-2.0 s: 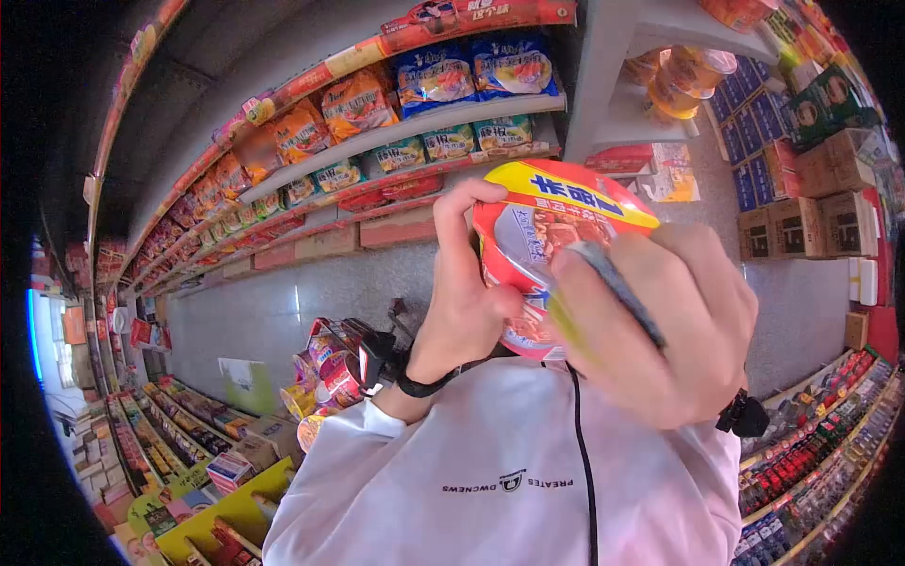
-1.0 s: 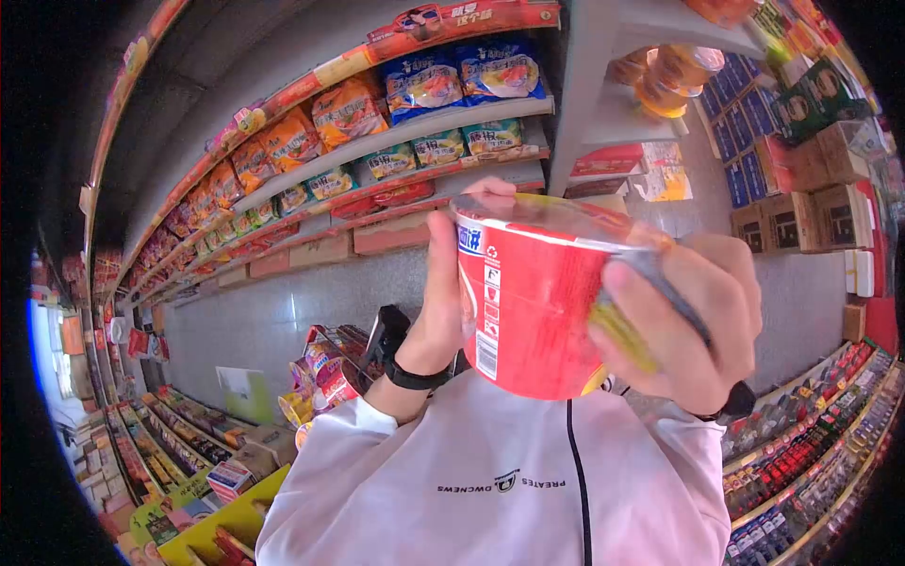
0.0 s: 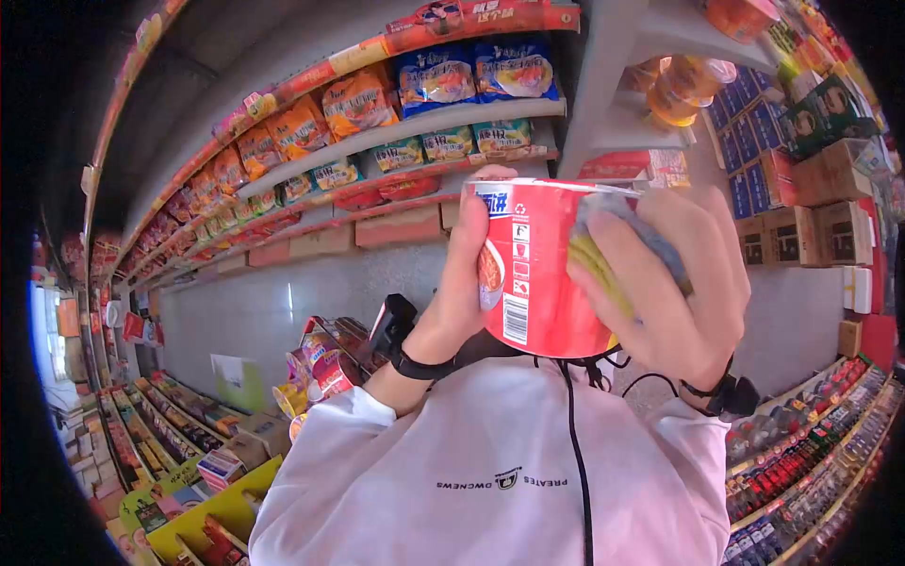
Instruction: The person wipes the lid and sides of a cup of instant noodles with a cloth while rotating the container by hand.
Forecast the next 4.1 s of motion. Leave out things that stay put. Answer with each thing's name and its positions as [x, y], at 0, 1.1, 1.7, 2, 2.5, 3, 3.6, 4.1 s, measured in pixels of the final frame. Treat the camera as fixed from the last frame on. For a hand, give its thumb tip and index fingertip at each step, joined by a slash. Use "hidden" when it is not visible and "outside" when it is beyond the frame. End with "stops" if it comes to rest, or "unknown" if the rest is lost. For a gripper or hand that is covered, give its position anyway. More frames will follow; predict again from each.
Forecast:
red instant noodle cup: [556, 266] [562, 270] [555, 262] [570, 272] [572, 270] [540, 253] [562, 271] [558, 296]
gray and yellow cloth: [619, 255] [638, 246] [601, 348] [641, 366] [635, 289] [563, 351] [638, 350] [656, 282]
left hand: [443, 188]/[519, 174] [455, 175]/[544, 173] [433, 177]/[527, 177] [432, 182]/[533, 181] [463, 194]/[525, 186] [446, 194]/[489, 184] [414, 181]/[521, 174] [434, 195]/[532, 185]
right hand: [598, 267]/[604, 219] [607, 257]/[625, 209] [582, 347]/[584, 340] [591, 379]/[630, 352] [612, 305]/[629, 245] [550, 345]/[527, 330] [588, 350]/[604, 350] [615, 312]/[637, 250]

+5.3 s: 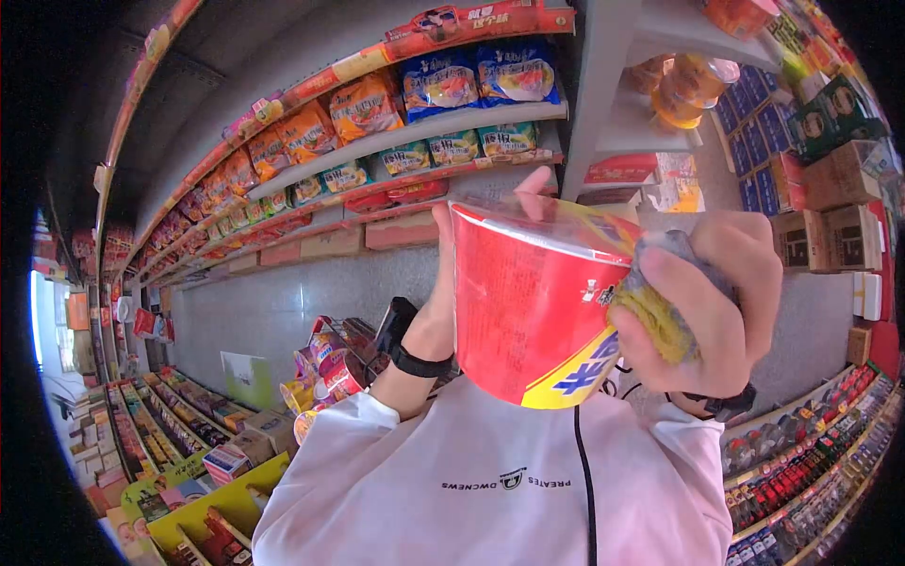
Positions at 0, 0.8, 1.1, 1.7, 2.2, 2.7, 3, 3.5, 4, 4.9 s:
red instant noodle cup: [542, 304] [519, 252] [507, 254] [505, 288] [506, 302] [510, 305] [510, 298] [517, 271] [524, 255] [515, 256]
gray and yellow cloth: [662, 297] [535, 307] [552, 317] [521, 258] [606, 282] [615, 301] [561, 293] [525, 331] [567, 296] [498, 286]
left hand: [433, 201]/[535, 180] [418, 200]/[463, 176] [377, 203]/[457, 183] [418, 233]/[456, 189] [404, 222]/[481, 201] [385, 218]/[481, 197] [391, 230]/[466, 186] [403, 206]/[469, 179] [389, 188]/[476, 170] [410, 189]/[474, 173]
right hand: [608, 310]/[653, 250] [534, 323]/[503, 307] [528, 335]/[504, 323] [525, 275]/[481, 246] [570, 295]/[571, 252] [569, 312]/[579, 266] [553, 300]/[516, 269] [520, 346]/[490, 321] [548, 300]/[544, 281] [456, 374]/[470, 363]

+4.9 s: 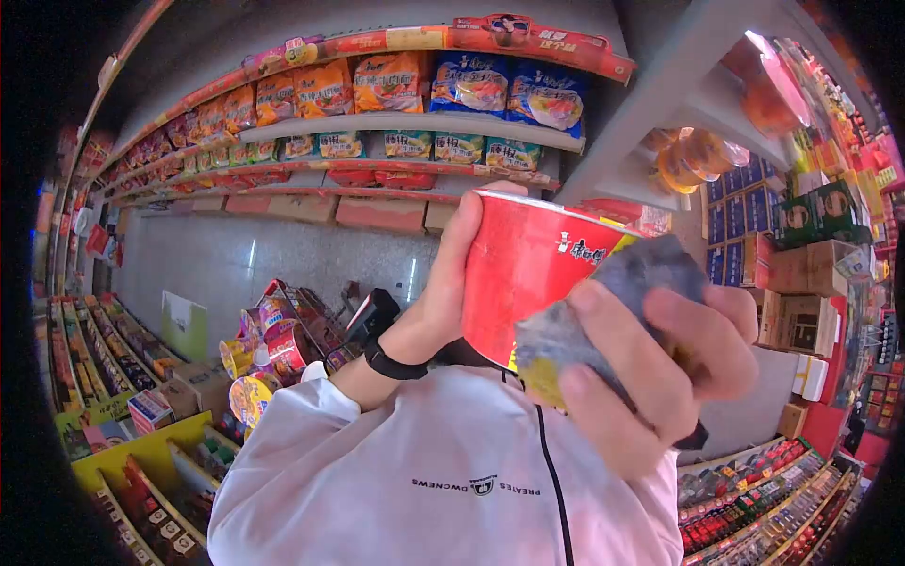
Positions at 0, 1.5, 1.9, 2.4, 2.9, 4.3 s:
red instant noodle cup: [544, 279] [538, 297] [540, 283] [545, 283] [545, 289] [456, 293]
gray and yellow cloth: [608, 318] [613, 303] [572, 356] [558, 316] [606, 338] [542, 267]
left hand: [464, 186]/[522, 190] [454, 199]/[524, 197] [437, 190]/[514, 194] [446, 194]/[529, 207] [446, 191]/[534, 206] [345, 213]/[427, 197]
right hand: [530, 387]/[591, 381] [590, 314]/[590, 272] [559, 365]/[544, 348] [555, 338]/[542, 302] [581, 339]/[582, 319] [522, 296]/[510, 243]

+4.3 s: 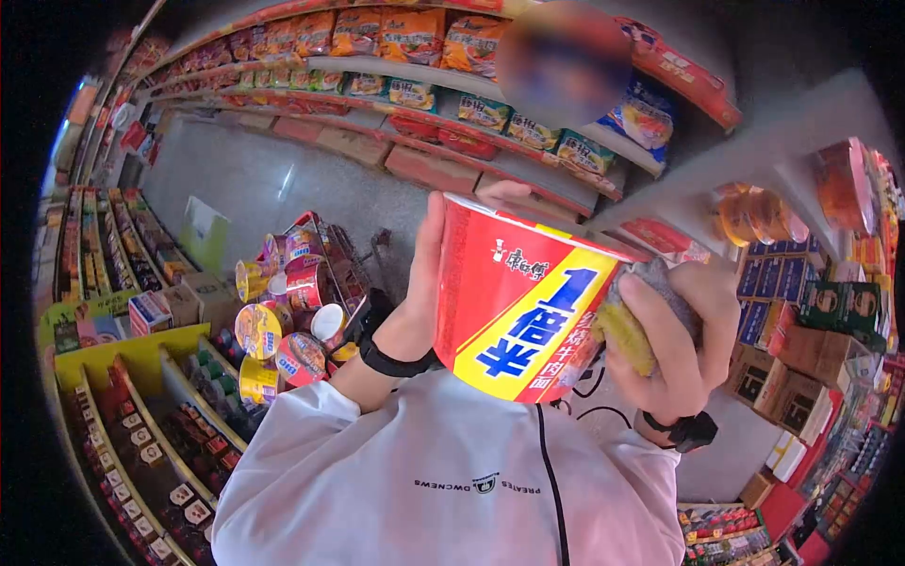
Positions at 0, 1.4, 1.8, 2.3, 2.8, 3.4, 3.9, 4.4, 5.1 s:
red instant noodle cup: [529, 300] [302, 139] [310, 123] [337, 145] [421, 193] [456, 276] [508, 294] [522, 309] [513, 345]
gray and yellow cloth: [639, 314] [277, 97] [273, 145] [334, 122] [434, 170] [562, 324] [616, 329] [527, 349] [532, 396]
left hand: [434, 182]/[523, 189] [258, 91]/[320, 82] [282, 69]/[336, 69] [325, 59]/[402, 72] [377, 85]/[475, 107] [424, 143]/[520, 162] [437, 147]/[519, 168] [457, 180]/[529, 201] [456, 218]/[521, 236]
right hand: [604, 330]/[623, 285] [285, 123]/[261, 80] [263, 171]/[240, 150] [340, 145]/[316, 92] [437, 210]/[415, 126] [487, 329]/[549, 277] [568, 328]/[616, 280] [508, 366]/[502, 337] [527, 413]/[527, 381]

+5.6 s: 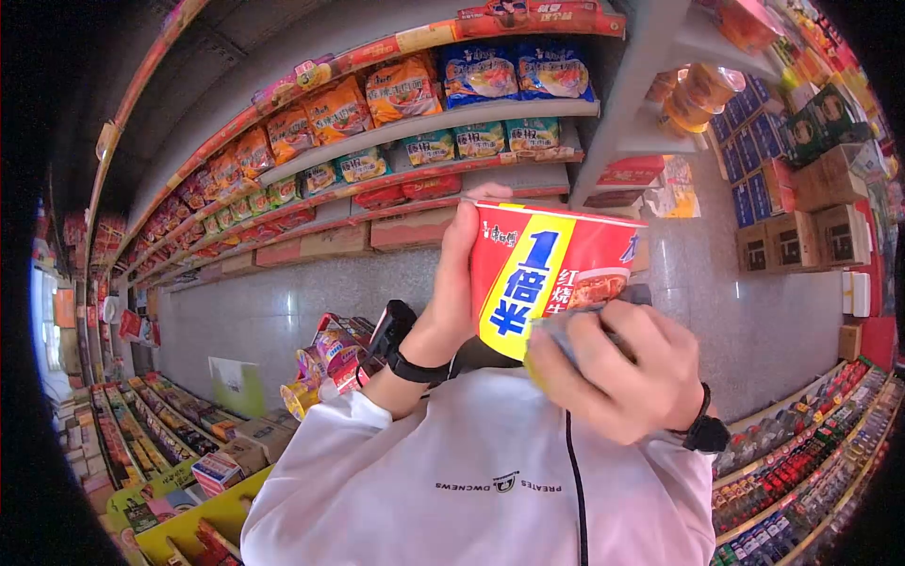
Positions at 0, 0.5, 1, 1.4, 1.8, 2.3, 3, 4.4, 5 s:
red instant noodle cup: [552, 280] [548, 286] [565, 277] [570, 270] [575, 277] [573, 264] [561, 264] [548, 254] [554, 256]
gray and yellow cloth: [573, 340] [607, 318] [620, 289] [603, 280] [622, 265] [585, 270] [604, 258] [575, 260] [563, 262]
left hand: [451, 199]/[503, 191] [437, 194]/[509, 188] [456, 199]/[521, 167] [458, 199]/[509, 174] [480, 207]/[522, 184] [510, 224]/[508, 182] [507, 238]/[504, 180] [522, 240]/[483, 171] [457, 186]/[507, 175]
right hand: [568, 352]/[546, 339] [589, 336]/[571, 313] [610, 310]/[588, 265] [598, 304]/[570, 269] [616, 296]/[600, 241] [598, 307]/[575, 267] [611, 284]/[583, 238] [552, 293]/[521, 257] [577, 294]/[551, 245]

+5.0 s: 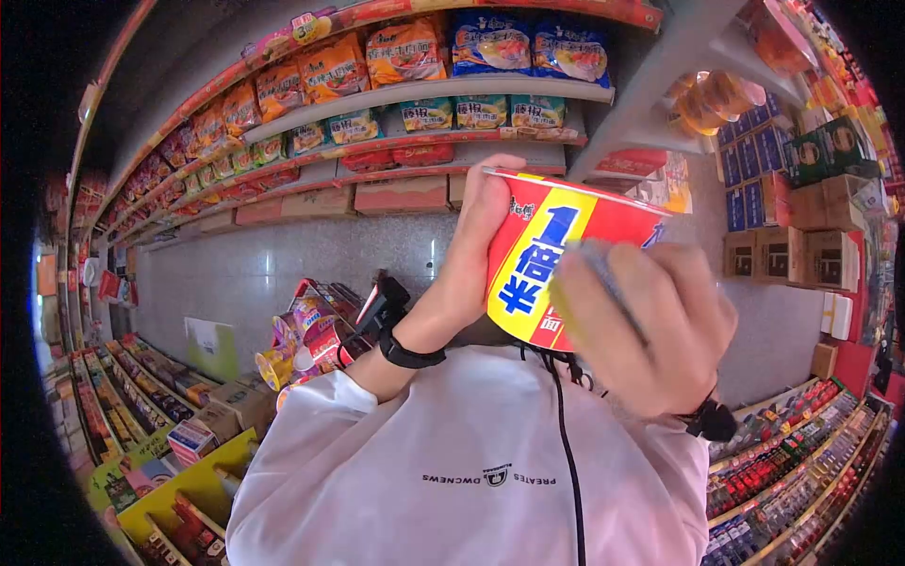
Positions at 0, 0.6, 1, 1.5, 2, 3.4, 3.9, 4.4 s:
red instant noodle cup: [571, 262] [551, 233] [507, 222] [388, 173] [305, 165] [304, 178] [352, 173] [346, 189]
gray and yellow cloth: [591, 280] [558, 320] [513, 220] [355, 200] [268, 205] [262, 164] [308, 226] [299, 174]
left hand: [472, 171]/[526, 163] [470, 163]/[502, 164] [404, 168]/[449, 155] [312, 154]/[348, 142] [260, 145]/[292, 139] [234, 125]/[298, 110] [291, 125]/[334, 124] [281, 134]/[329, 130]
right hand: [599, 315]/[584, 263] [541, 343]/[526, 323] [525, 259]/[482, 209] [362, 218]/[326, 199] [278, 213]/[253, 206] [280, 199]/[235, 137] [317, 255]/[283, 227] [316, 212]/[274, 163]

